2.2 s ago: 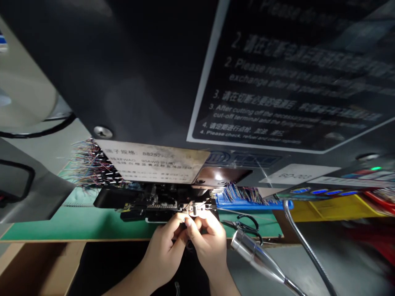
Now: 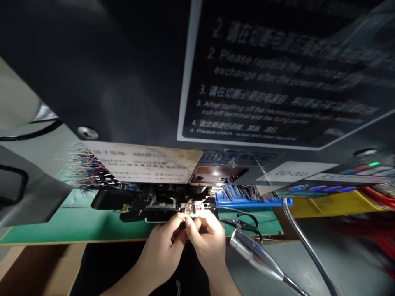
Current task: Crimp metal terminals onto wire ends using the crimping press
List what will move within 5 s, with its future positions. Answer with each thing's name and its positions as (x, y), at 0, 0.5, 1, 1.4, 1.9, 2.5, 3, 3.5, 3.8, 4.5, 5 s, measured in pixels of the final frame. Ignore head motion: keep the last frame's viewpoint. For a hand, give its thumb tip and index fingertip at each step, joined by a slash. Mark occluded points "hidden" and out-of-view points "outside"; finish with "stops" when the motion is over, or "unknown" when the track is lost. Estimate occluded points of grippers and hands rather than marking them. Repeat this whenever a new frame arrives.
left hand: (184, 229)/(194, 222) (184, 229)/(195, 225) (184, 229)/(193, 227) (184, 228)/(195, 221) (184, 228)/(194, 223) (184, 231)/(193, 229) (185, 232)/(188, 235) (184, 230)/(191, 234) (183, 229)/(193, 225) (184, 229)/(195, 225) (183, 229)/(191, 229)
right hand: (189, 218)/(187, 217) (190, 220)/(185, 217) (190, 218)/(188, 218) (191, 219)/(186, 218) (190, 217)/(185, 215) (190, 219)/(187, 220) (190, 219)/(192, 223) (189, 219)/(186, 216) stops

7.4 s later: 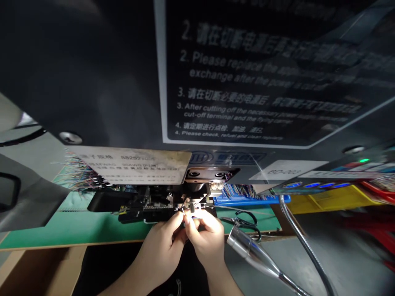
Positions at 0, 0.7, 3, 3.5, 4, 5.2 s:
short black-sleeved multi-wire cable: hidden hidden (95, 185) (97, 244) (128, 282) (152, 256)
left hand: (182, 228)/(193, 221) (183, 229)/(192, 227) (112, 191)/(111, 182) (90, 255)/(98, 247) outside/(133, 254) (152, 257)/(154, 260)

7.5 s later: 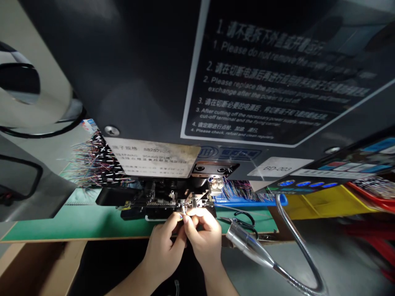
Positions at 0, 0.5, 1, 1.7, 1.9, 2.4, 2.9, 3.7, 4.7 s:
short black-sleeved multi-wire cable: (185, 221) (185, 221) (185, 222) (187, 229) (185, 225) (184, 221) stops

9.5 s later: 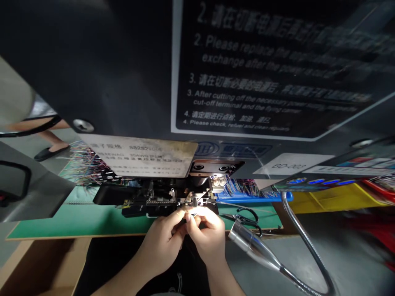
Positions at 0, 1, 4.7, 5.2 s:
left hand: (186, 222)/(192, 227) (184, 222)/(191, 225) (95, 200)/(100, 188) (89, 206)/(97, 197)

